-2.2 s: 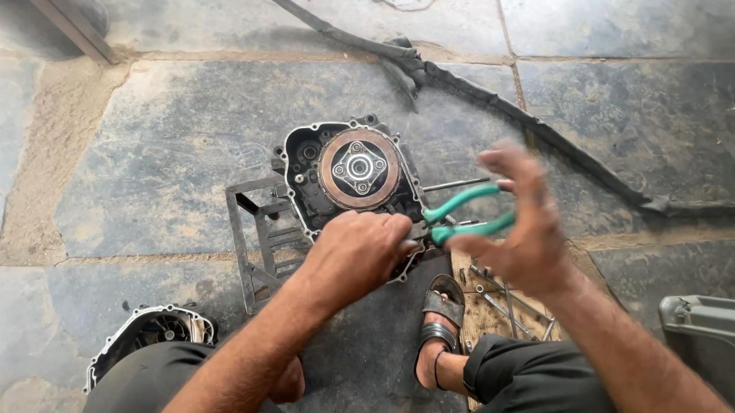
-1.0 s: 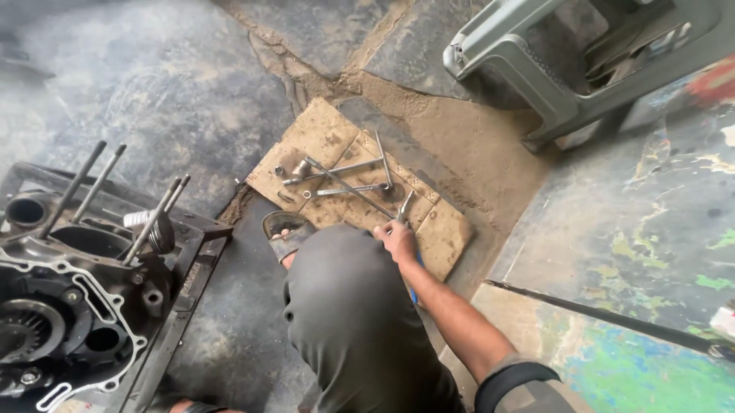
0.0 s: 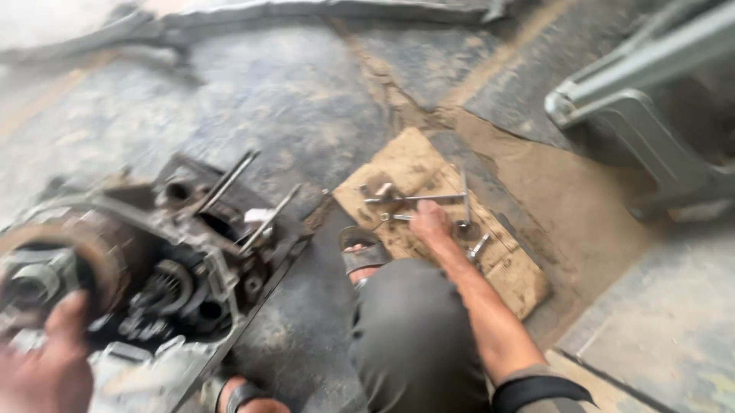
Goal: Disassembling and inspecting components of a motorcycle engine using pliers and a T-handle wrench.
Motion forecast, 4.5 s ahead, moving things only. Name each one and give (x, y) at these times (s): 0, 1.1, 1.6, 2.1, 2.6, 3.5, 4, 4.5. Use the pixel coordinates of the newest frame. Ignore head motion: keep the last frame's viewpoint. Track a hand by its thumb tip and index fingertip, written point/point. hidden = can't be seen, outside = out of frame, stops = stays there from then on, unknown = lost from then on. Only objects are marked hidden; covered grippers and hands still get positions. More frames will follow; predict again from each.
steel T-handle wrench: (427, 198) (236, 117) (96, 213) (111, 240) (105, 249) (132, 278) (124, 247) (108, 242)
left hand: (74, 303)/(17, 295) (109, 290)/outside (58, 266)/(6, 259) (64, 265)/(11, 259) (66, 263)/(2, 258) (16, 265)/outside (37, 265)/outside (36, 265)/outside
right hand: (417, 214)/(422, 211) (329, 221)/(293, 197) (190, 267)/(132, 225) (208, 270)/(134, 242) (193, 281)/(116, 255) (233, 296)/(167, 276) (215, 275)/(151, 245) (207, 271)/(139, 242)

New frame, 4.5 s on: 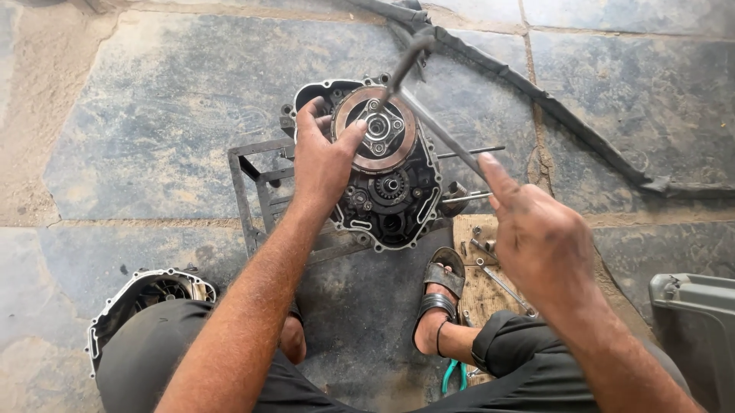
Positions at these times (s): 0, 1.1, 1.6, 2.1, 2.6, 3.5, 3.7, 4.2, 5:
steel T-handle wrench: (452, 145) (452, 172) (448, 150) (488, 157) (460, 160) (444, 150) (431, 146) (413, 155) (430, 157)
left hand: (358, 125)/(315, 103) (358, 126)/(314, 103) (370, 137)/(318, 104) unknown
right hand: (490, 202)/(493, 157) (499, 227)/(496, 185) (488, 204)/(485, 163) (507, 193)/(509, 165) (497, 215)/(497, 175) (479, 208)/(483, 163) (467, 200)/(466, 158) (461, 206)/(449, 160) (470, 212)/(468, 175)

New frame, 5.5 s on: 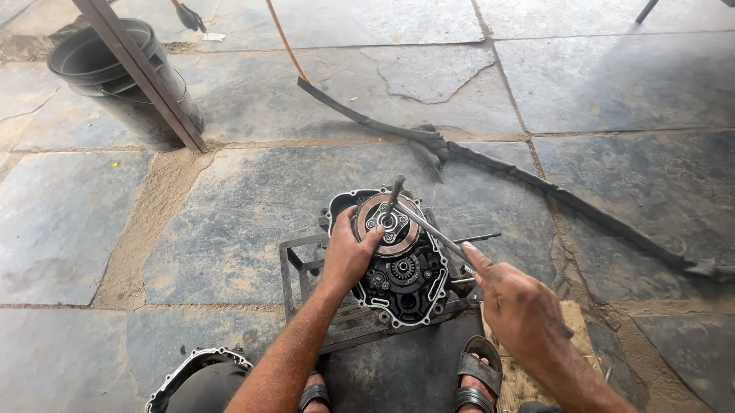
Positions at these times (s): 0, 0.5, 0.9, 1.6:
right hand: (476, 282)/(471, 246) (480, 280)/(473, 245) (484, 283)/(482, 250) (488, 292)/(482, 257)

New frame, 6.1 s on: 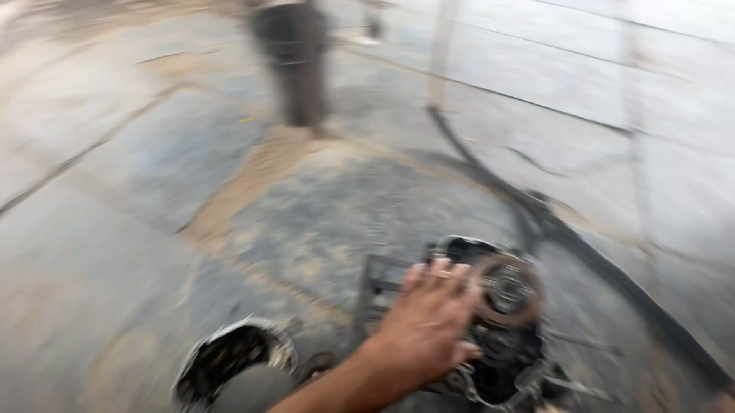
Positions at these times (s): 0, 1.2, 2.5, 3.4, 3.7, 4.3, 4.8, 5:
steel T-handle wrench: hidden outside outside outside outside (657, 305) (591, 295) (599, 291)
left hand: (479, 356)/(477, 285) (466, 376)/(466, 300) outside/(545, 346) outside/(540, 407) (540, 409)/(535, 388) (499, 295)/(505, 275) (583, 316)/(588, 294) (588, 309)/(592, 292)
right hand: outside/(723, 373) outside outside/(681, 405) outside outside (721, 245)/outside (567, 240)/(627, 171) (598, 235)/(690, 180)

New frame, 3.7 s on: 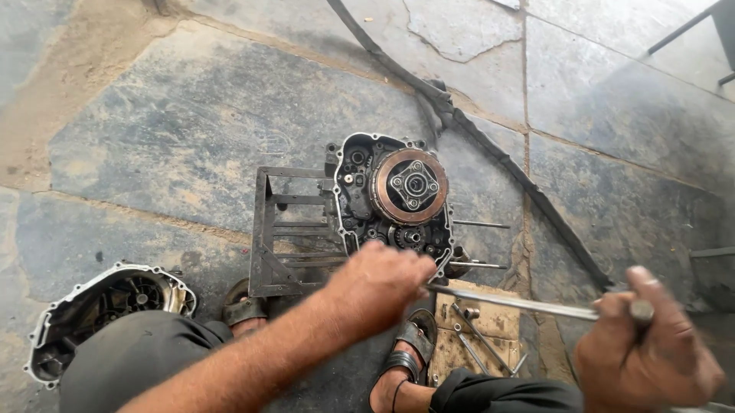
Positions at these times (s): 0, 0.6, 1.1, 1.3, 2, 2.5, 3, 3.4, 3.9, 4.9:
steel T-handle wrench: (531, 305) (509, 181) (457, 179) (464, 176) (512, 192) (489, 132) (467, 135) (463, 140) (474, 133) (443, 148)
left hand: (421, 294)/(416, 278) (381, 200)/(386, 180) (452, 204)/(456, 183) (456, 196)/(459, 180) (452, 201)/(457, 192) (450, 173)/(440, 172) (430, 174)/(423, 175) (434, 180)/(428, 173) (435, 187)/(435, 173) (409, 184)/(408, 180)
right hand: (622, 294)/(647, 276) (563, 106)/(593, 59) (431, 118)/(488, 7) (462, 112)/(544, 31) (660, 79)/(544, 136) (549, 109)/(494, 108) (451, 131)/(446, 132) (442, 153)/(456, 115) (449, 154)/(465, 114) (438, 160)/(453, 120)

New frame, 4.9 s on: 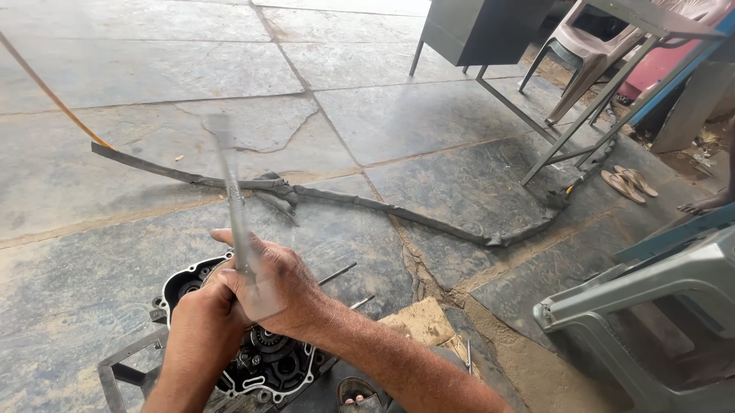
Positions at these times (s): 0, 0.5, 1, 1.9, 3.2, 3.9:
steel T-handle wrench: (243, 250) (238, 249) (251, 241) (275, 227) (259, 231) (243, 200)
left hand: (244, 293)/(244, 288) (251, 288)/(249, 270) (260, 280)/(249, 260) (269, 293)/(252, 272) (258, 281)/(256, 265) (249, 240)/(245, 227)
right hand: (226, 273)/(219, 233) (225, 276)/(215, 237) (225, 262)/(222, 230) (243, 264)/(237, 238) (240, 272)/(230, 259) (223, 226)/(219, 216)

